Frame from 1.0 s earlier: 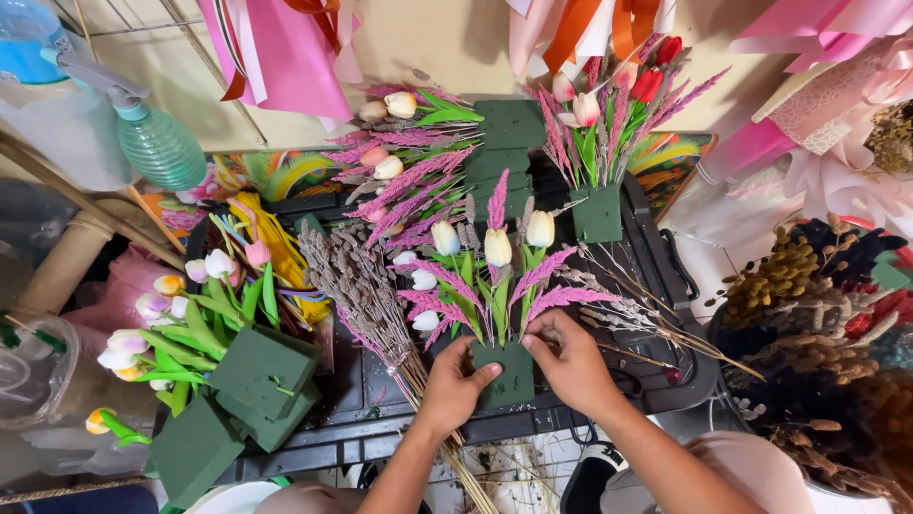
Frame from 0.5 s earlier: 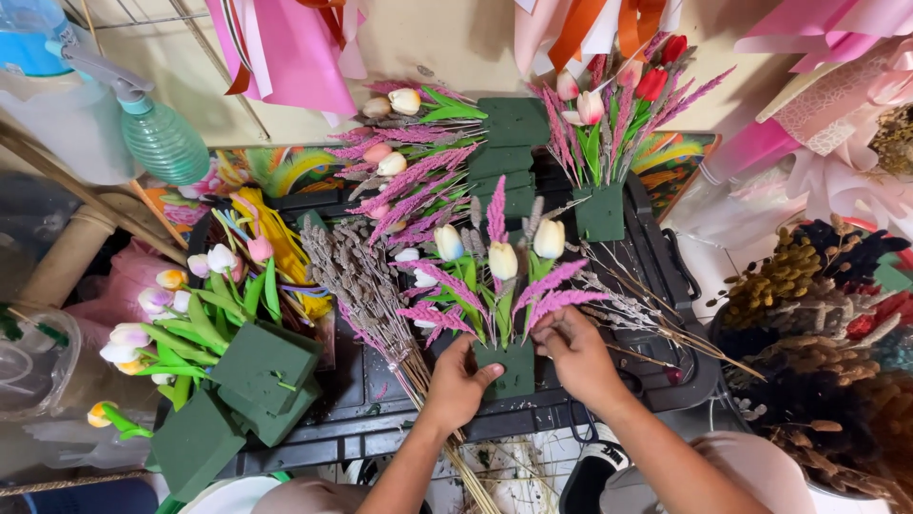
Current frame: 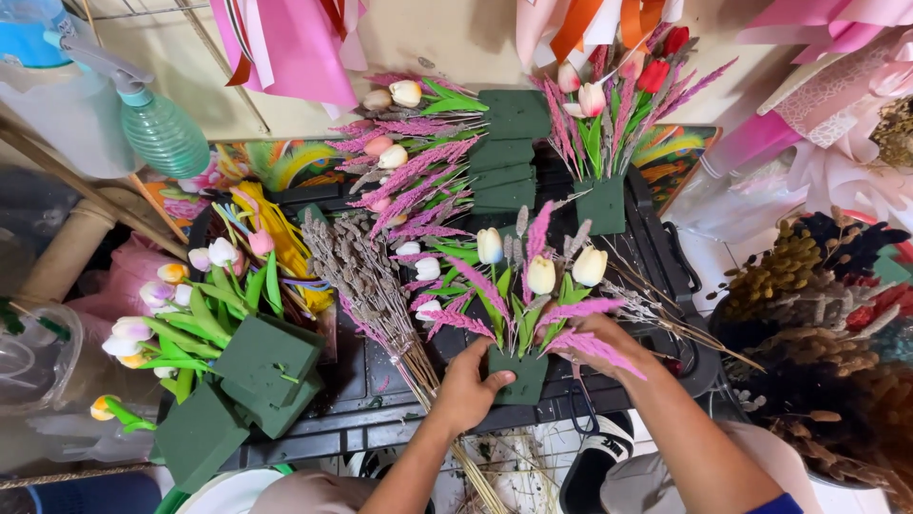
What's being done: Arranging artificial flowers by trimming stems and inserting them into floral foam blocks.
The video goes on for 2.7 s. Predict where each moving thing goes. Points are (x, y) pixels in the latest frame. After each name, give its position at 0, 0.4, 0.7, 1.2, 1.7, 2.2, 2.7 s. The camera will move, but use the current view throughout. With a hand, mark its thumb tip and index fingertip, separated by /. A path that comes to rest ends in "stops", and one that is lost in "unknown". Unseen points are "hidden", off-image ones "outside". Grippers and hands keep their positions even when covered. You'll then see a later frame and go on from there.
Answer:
green foam block with cream tulips and pink sprigs: (522, 326) (521, 327) (522, 328) (518, 324) (503, 307) (469, 300) (471, 315)
left hand: (513, 373)/(506, 349) (511, 374)/(501, 345) (511, 374)/(494, 341) (511, 373)/(494, 342) (508, 361)/(499, 345) (489, 352)/(481, 340) (487, 356)/(454, 334)
right hand: (562, 337)/(540, 324) (545, 328)/(539, 334) (564, 338)/(545, 325) (544, 327)/(535, 328) (543, 327)/(536, 327) (538, 362)/(525, 335) (650, 316)/(643, 304)

